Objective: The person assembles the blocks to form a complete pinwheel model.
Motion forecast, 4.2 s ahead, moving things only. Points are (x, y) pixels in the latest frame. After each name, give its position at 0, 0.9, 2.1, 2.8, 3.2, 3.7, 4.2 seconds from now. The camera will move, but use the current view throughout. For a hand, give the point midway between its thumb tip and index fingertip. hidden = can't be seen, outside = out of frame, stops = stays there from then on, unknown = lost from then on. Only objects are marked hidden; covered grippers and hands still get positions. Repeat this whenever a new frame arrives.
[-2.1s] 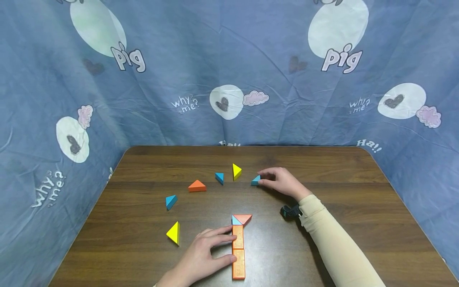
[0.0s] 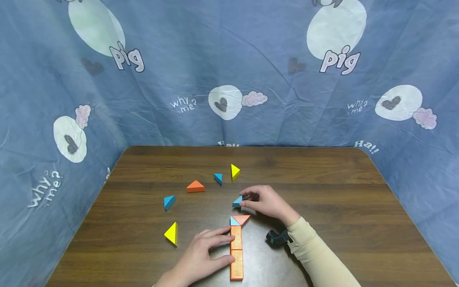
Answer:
small blue triangle block: (238, 202) (236, 208) stops

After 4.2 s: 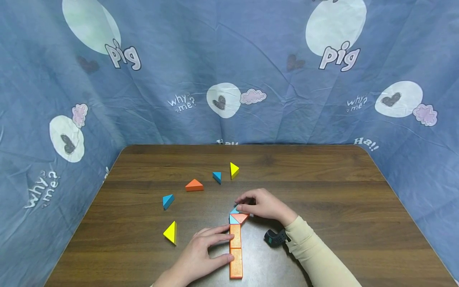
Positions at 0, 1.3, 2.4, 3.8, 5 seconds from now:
right hand: (229, 204) (238, 186) (230, 164) (228, 170) (230, 173)

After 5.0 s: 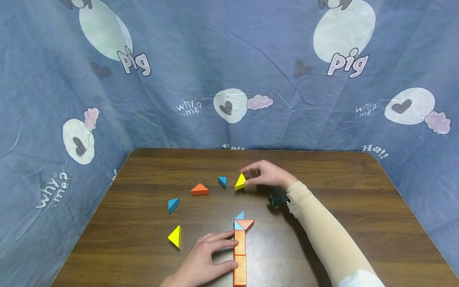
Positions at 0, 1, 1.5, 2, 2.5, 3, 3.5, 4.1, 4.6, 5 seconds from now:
yellow triangle block: (240, 182) (237, 201) (234, 205) (235, 207) stops
right hand: (236, 178) (231, 196) (229, 201) stops

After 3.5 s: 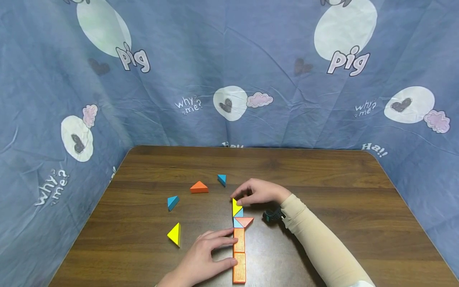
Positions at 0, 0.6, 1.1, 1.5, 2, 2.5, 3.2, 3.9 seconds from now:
right hand: (227, 200) (228, 201) (228, 201) (229, 198) (231, 196) (242, 198) (242, 242) (236, 249)

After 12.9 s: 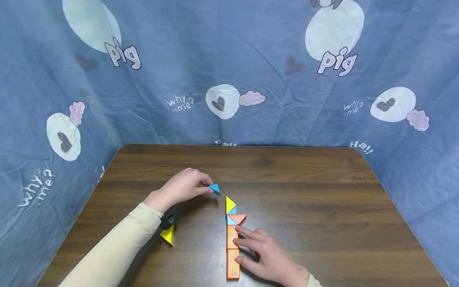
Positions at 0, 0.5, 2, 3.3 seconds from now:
small blue triangle block: (215, 188) (218, 196) (222, 207) (223, 209)
left hand: (206, 190) (209, 198) (213, 208) (215, 210)

